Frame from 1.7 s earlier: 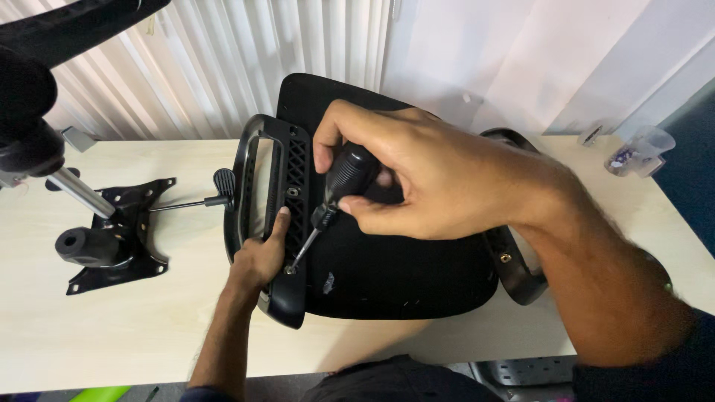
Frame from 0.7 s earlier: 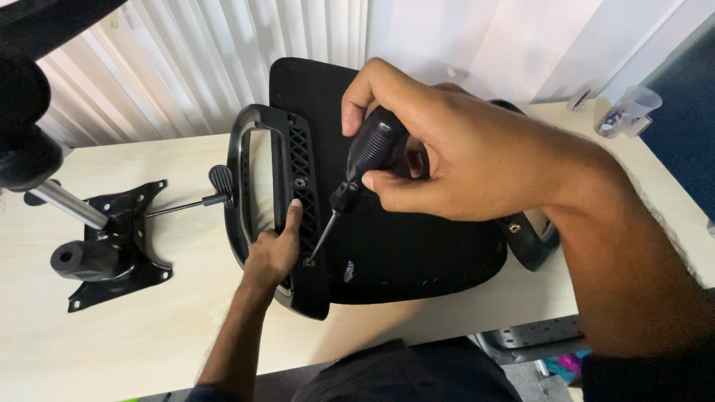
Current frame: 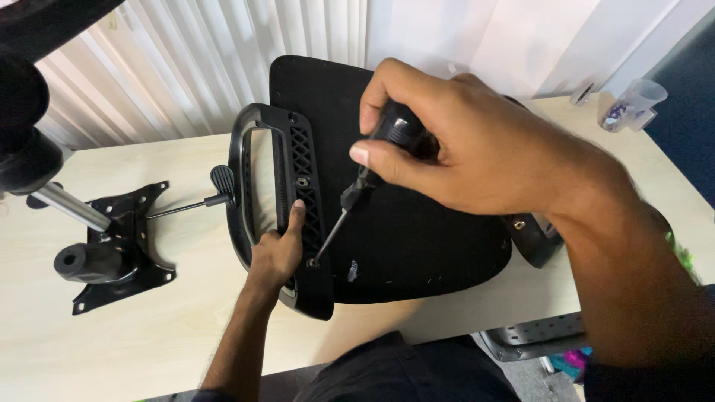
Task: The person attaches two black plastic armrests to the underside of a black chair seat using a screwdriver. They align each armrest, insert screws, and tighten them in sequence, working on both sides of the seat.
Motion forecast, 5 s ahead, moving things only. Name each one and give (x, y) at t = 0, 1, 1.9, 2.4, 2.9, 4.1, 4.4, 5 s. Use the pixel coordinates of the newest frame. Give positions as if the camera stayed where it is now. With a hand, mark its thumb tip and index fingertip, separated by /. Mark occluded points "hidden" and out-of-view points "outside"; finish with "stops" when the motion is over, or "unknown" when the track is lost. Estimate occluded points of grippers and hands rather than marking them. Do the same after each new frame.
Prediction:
black-handled screwdriver: (368, 174) (368, 179) (401, 209) (393, 190) (398, 186) (392, 201) (386, 203) (386, 188)
black plastic armrest: (283, 209) (280, 219) (281, 225) (283, 220) (279, 220) (279, 227) (277, 227) (279, 218)
small metal screw: (314, 264) (313, 272) (314, 282) (309, 275) (307, 276) (307, 286) (306, 285) (307, 277)
left hand: (300, 204)/(285, 240) (308, 282)/(314, 265) (319, 289)/(328, 267) (316, 281)/(323, 261) (312, 279)/(321, 262) (315, 293)/(323, 273) (313, 290)/(320, 273) (312, 285)/(322, 269)
right hand: (365, 164)/(376, 133) (364, 177)/(362, 123) (420, 218)/(414, 183) (420, 187)/(411, 147) (421, 155)/(416, 121) (398, 202)/(403, 174) (401, 204)/(396, 159) (408, 186)/(411, 145)

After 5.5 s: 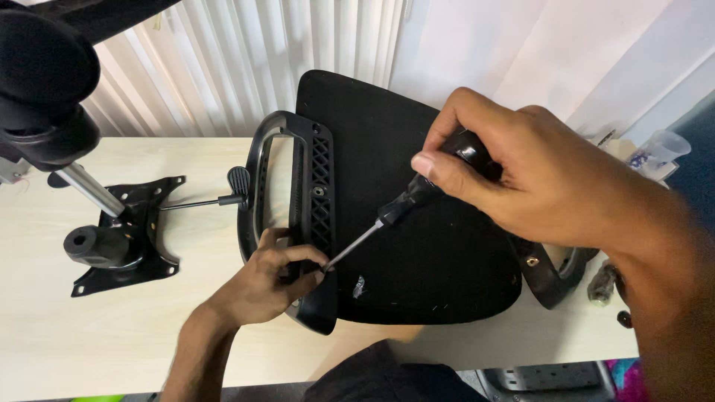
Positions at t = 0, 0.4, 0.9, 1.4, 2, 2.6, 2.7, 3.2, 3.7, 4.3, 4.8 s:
black-handled screwdriver: (411, 199) (406, 192) (417, 202) (418, 197) (413, 196) (416, 195) (418, 196) (418, 189) (420, 196) (490, 193) (490, 222)
left hand: (320, 282)/(329, 268) (322, 283)/(330, 270) (324, 283)/(330, 268) (323, 283)/(331, 267) (328, 284)/(337, 268) (328, 284)/(334, 268) (328, 283)/(334, 267) (329, 281)/(332, 265) (324, 281)/(325, 266) (320, 285)/(309, 262) (315, 269)/(325, 257)
right hand: (435, 181)/(438, 159) (432, 188)/(448, 149) (424, 207)/(429, 166) (437, 193)/(441, 147) (430, 197)/(429, 149) (432, 176)/(443, 149) (419, 192)/(431, 150) (431, 194)/(429, 141) (437, 191)/(447, 131) (513, 183)/(520, 161) (537, 206)/(541, 203)

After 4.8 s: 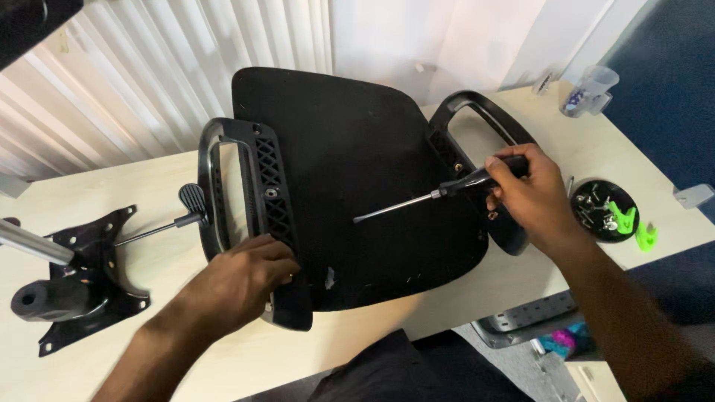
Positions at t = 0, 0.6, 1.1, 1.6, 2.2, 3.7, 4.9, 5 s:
black-handled screwdriver: (449, 189) (464, 191) (425, 199) (405, 214) (453, 178) (511, 188) hidden hidden
black plastic armrest: (255, 219) (241, 233) (218, 246) (184, 247) stops
left hand: (285, 276)/(293, 262) (260, 308)/(269, 287) (253, 296)/(235, 285) (312, 223)/(305, 248) (431, 204)/(424, 217) (357, 231)/(352, 235) (335, 194)/(321, 141) (329, 176)/(321, 113)
right hand: (488, 163)/(492, 159) (513, 195)/(511, 197) (425, 218)/(447, 208) (409, 243)/(407, 238) (439, 220)/(434, 217) (502, 213)/(513, 214) (425, 149)/(440, 118) (423, 138)/(441, 96)

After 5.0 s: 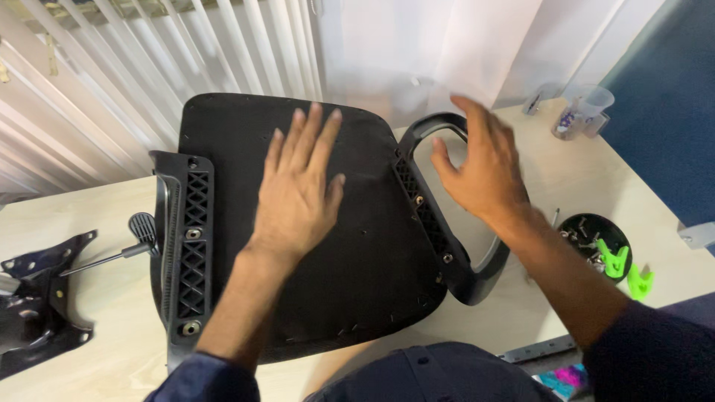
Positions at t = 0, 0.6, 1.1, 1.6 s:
left hand: (340, 179)/(333, 116) (335, 144)/(342, 65) (337, 139)/(345, 57) (340, 137)/(346, 47)
right hand: (438, 143)/(458, 100) (440, 121)/(457, 54) (445, 126)/(462, 60) (470, 131)/(485, 67)

